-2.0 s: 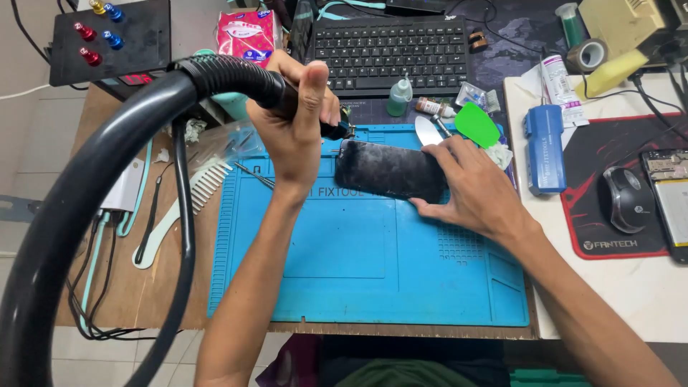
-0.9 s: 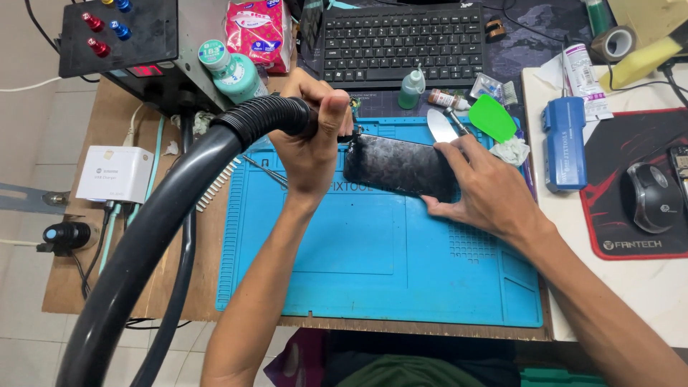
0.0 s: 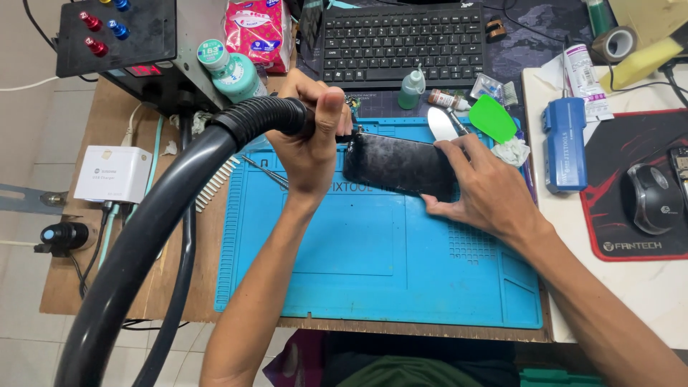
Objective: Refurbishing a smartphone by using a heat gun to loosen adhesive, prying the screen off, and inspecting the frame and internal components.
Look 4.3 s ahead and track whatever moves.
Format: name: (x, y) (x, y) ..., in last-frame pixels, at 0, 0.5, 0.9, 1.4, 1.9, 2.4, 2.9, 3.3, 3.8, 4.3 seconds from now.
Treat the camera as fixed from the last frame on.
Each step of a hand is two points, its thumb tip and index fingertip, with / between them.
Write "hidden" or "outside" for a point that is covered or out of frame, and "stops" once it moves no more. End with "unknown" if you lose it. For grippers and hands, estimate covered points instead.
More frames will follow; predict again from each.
black heat gun with hose: (301, 117) (288, 114) (281, 103) (282, 102) (295, 105) (263, 100) (263, 97) (269, 100) (272, 99) (266, 99)
left hand: (335, 91)/(324, 112) (320, 85)/(310, 112) (328, 82)/(309, 112) (329, 89)/(305, 116) (345, 97)/(321, 123) (302, 79)/(289, 106) (302, 73)/(292, 102) (308, 76)/(297, 103) (309, 74)/(299, 105) (300, 75)/(294, 101)
right hand: (423, 199)/(440, 145) (418, 197)/(440, 146) (422, 195)/(436, 141) (422, 199)/(434, 141) (423, 196)/(434, 137) (423, 193)/(434, 133) (425, 198)/(435, 140) (422, 193)/(435, 140) (425, 195)/(435, 134) (426, 195)/(430, 132)

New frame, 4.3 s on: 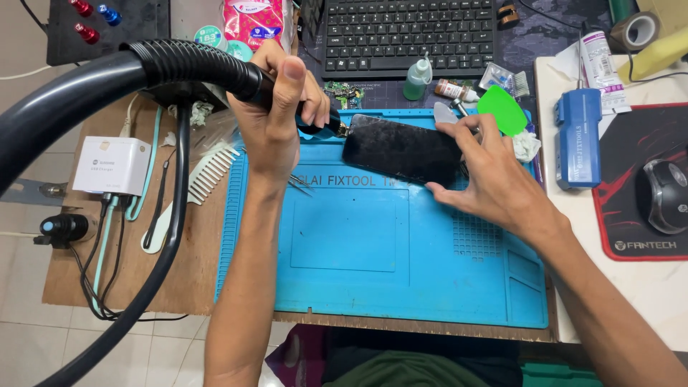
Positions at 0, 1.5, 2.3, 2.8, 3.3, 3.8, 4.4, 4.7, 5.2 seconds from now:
black heat gun with hose: (262, 88) (249, 90) (265, 91) (262, 91) (256, 85) (263, 90) (253, 90) (237, 89) (85, 132)
left hand: (299, 63)/(293, 91) (282, 57)/(277, 92) (300, 61)/(292, 95) (289, 64)/(297, 88) (295, 65)/(293, 94) (299, 71)/(296, 96) (290, 74)/(290, 102) (270, 59)/(273, 91) outside/(65, 135)
right hand: (431, 190)/(437, 124) (429, 190)/(446, 133) (433, 193)/(447, 138) (430, 198)/(451, 144) (422, 195)/(446, 136) (428, 191)/(443, 132) (438, 174)/(439, 110) (434, 181)/(439, 118) (420, 198)/(441, 145)

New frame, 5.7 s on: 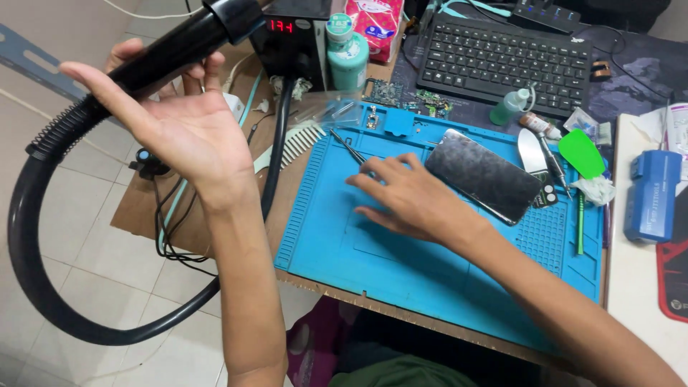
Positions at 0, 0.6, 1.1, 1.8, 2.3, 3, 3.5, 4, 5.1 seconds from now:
black heat gun with hose: (167, 59) (95, 37) (181, 15) (227, 26) stops
phone screen with orange flex cable: (483, 176) (483, 176) (483, 176) (483, 176) (481, 168) (494, 169) (562, 131) (555, 141) (577, 132)
silver phone frame: hidden hidden hidden hidden hidden hidden (535, 134) (526, 146) (529, 130)
left hand: (78, 86)/(142, 54) (65, 46)/(85, 13) (166, 48)/(162, 26) (207, 60)/(239, 63) (281, 65)/(294, 66) (501, 58)/(498, 50) (572, 120)/(544, 72) (570, 146)/(552, 71) (560, 113)/(530, 44)
right hand: (359, 209)/(351, 184) (274, 237)/(280, 217) (314, 209)/(339, 207) (340, 213)/(344, 205) (479, 198)/(490, 148) (494, 207)/(515, 154) (541, 171)/(556, 136) (542, 172)/(547, 134) (569, 164)/(568, 133)

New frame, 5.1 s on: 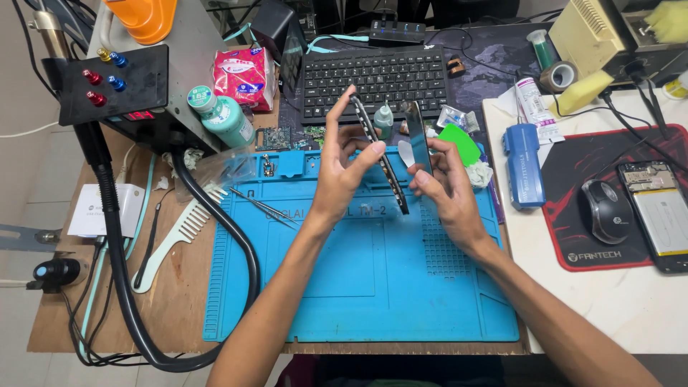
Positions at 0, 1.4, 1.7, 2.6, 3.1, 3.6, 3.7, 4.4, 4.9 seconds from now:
phone screen with orange flex cable: (419, 145) (427, 171) (413, 178) (412, 180) (429, 188) (432, 189) (432, 190) (408, 183) (405, 193)
silver phone frame: (380, 154) (368, 175) (368, 176) (362, 176) (364, 166) (361, 186) (354, 187) (371, 190) (371, 190)
left hand: (383, 140)/(348, 84) (355, 182)/(358, 171) (363, 174)/(367, 151) (373, 167)/(375, 140) (365, 158)/(371, 135) (357, 151)/(342, 144) (351, 156)/(332, 145) (408, 165)/(396, 180) (405, 195)/(415, 182)
right hand: (421, 175)/(422, 143) (437, 156)/(430, 135) (438, 156)/(422, 153) (464, 129)/(442, 116) (444, 160)/(437, 147) (447, 159)/(439, 148) (447, 158)/(439, 147) (442, 160)/(441, 154) (456, 146)/(434, 154)

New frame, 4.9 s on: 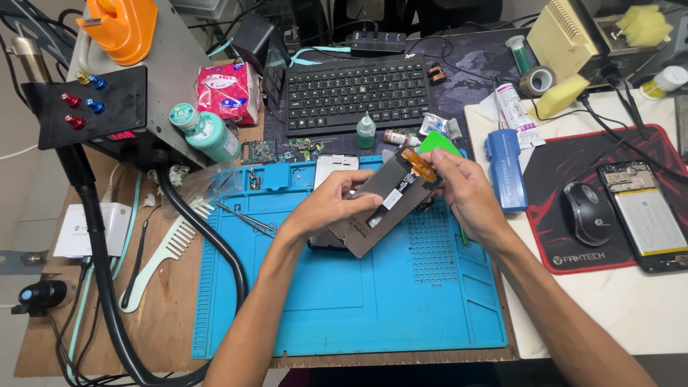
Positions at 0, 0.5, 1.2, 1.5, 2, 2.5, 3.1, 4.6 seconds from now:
phone screen with orange flex cable: (383, 201) (381, 151) (358, 156) (358, 156) (361, 158) (371, 176) (388, 192) (364, 158)
left hand: (385, 202)/(395, 188) (335, 145)/(359, 154) (383, 172)/(383, 159) (380, 171)/(380, 159) (397, 179)/(397, 163) (400, 191)/(403, 185) (415, 201)/(416, 198) (404, 178)/(399, 166)
right hand: (433, 152)/(413, 160) (439, 152)/(436, 149) (438, 154)/(431, 154) (434, 160)/(426, 154) (436, 160)/(431, 152) (436, 160)/(435, 153) (444, 168)/(447, 165) (433, 157)/(428, 158)

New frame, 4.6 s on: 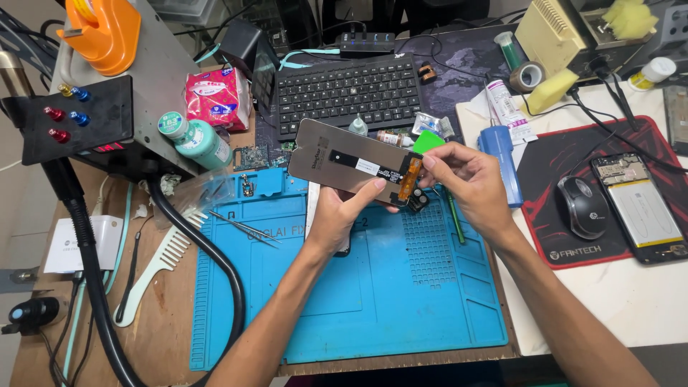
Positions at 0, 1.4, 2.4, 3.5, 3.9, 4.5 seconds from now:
phone screen with orange flex cable: (355, 162) (355, 163) (397, 162) (293, 115) (287, 123) (285, 126)
blue electric glue remover tool: (500, 163) (500, 163) (499, 160) (451, 171) (445, 171) (441, 178)
left hand: (396, 182)/(390, 169) (389, 181)/(392, 175) (425, 180)/(440, 181) (339, 126)/(337, 94) (330, 133)/(331, 107) (327, 134)/(326, 105)
right hand: (425, 159)/(419, 159) (426, 166)/(424, 169) (483, 155)/(519, 129) (434, 156)/(431, 143) (427, 186)/(432, 147) (419, 193)/(424, 155)

